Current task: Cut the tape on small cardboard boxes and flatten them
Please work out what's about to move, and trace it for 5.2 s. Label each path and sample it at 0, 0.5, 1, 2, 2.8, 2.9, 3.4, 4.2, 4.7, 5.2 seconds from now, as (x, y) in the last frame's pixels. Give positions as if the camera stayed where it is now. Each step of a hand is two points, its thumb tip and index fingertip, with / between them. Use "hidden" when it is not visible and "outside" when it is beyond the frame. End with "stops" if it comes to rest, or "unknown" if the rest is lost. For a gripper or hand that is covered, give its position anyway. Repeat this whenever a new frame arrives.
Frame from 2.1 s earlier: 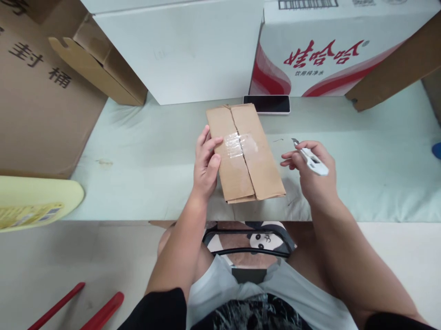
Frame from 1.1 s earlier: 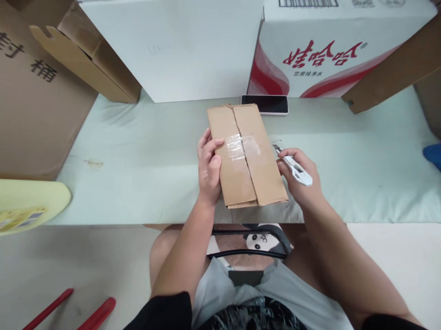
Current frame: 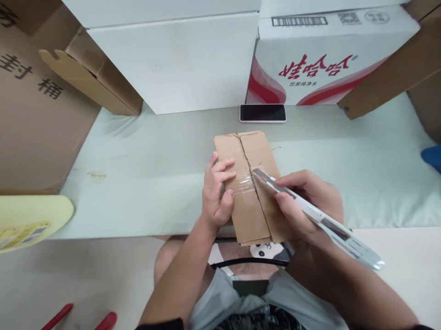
small brown cardboard box: (249, 186) (248, 187) (249, 187) (259, 188) (235, 158) (234, 155) (235, 150) (237, 147) (241, 141) (242, 141)
white utility knife: (316, 216) (305, 222) (298, 221) (380, 201) (274, 152) (277, 153) (277, 153) hidden hidden hidden
left hand: (232, 192)/(237, 176) (232, 191)/(239, 177) (232, 190)/(239, 177) (233, 189)/(239, 176) (198, 162)/(208, 168) (204, 162)/(211, 166) (217, 179)/(209, 164) (205, 177)/(206, 159) (227, 177)/(212, 159) (225, 176)/(210, 157)
right hand: (273, 194)/(273, 190) (269, 197)/(269, 195) (268, 194)/(265, 195) (369, 179)/(359, 180) (272, 166)/(263, 171) (274, 169)/(260, 167) (273, 167)/(264, 155) (264, 175)/(261, 162) (258, 171)/(269, 156) (258, 172)/(267, 155)

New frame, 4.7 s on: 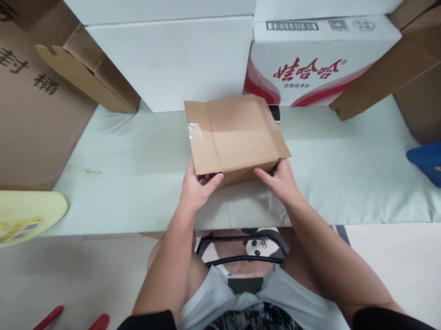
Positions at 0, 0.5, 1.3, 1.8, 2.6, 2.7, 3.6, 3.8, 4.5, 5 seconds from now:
left hand: (222, 173)/(208, 156) (221, 172)/(206, 154) (220, 172)/(203, 151) (210, 177)/(200, 149) (211, 174)/(201, 150) (212, 174)/(201, 150) (214, 178)/(218, 178) (215, 177)/(221, 174) (219, 176)/(220, 171) (222, 174)/(216, 172)
right hand: (253, 169)/(264, 155) (253, 170)/(262, 154) (254, 169)/(265, 153) (255, 170)/(265, 153) (254, 171)/(260, 157) (254, 171)/(260, 158) (253, 173)/(259, 167) (252, 172)/(259, 165) (252, 172)/(259, 163) (253, 170)/(273, 152)

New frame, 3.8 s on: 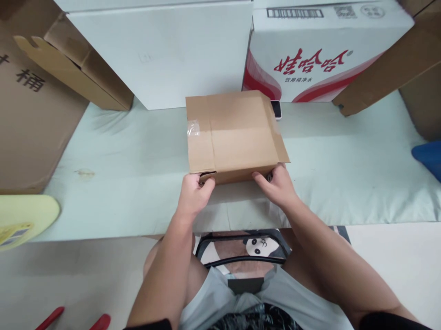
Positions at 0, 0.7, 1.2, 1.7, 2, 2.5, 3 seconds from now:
small brown cardboard box: (237, 136) (237, 137) (239, 136) (240, 139) (239, 138) (228, 137) (231, 142)
left hand: (213, 178)/(219, 174) (217, 177)/(219, 172) (220, 175)/(214, 173) (219, 177)/(213, 172) (217, 176)/(211, 171) (214, 175)/(205, 169) (192, 178)/(202, 180)
right hand: (252, 172)/(259, 164) (252, 172)/(259, 162) (252, 170)/(274, 150) (257, 169)/(268, 152) (273, 161)/(278, 151) (283, 152)/(280, 154) (289, 151)/(277, 158)

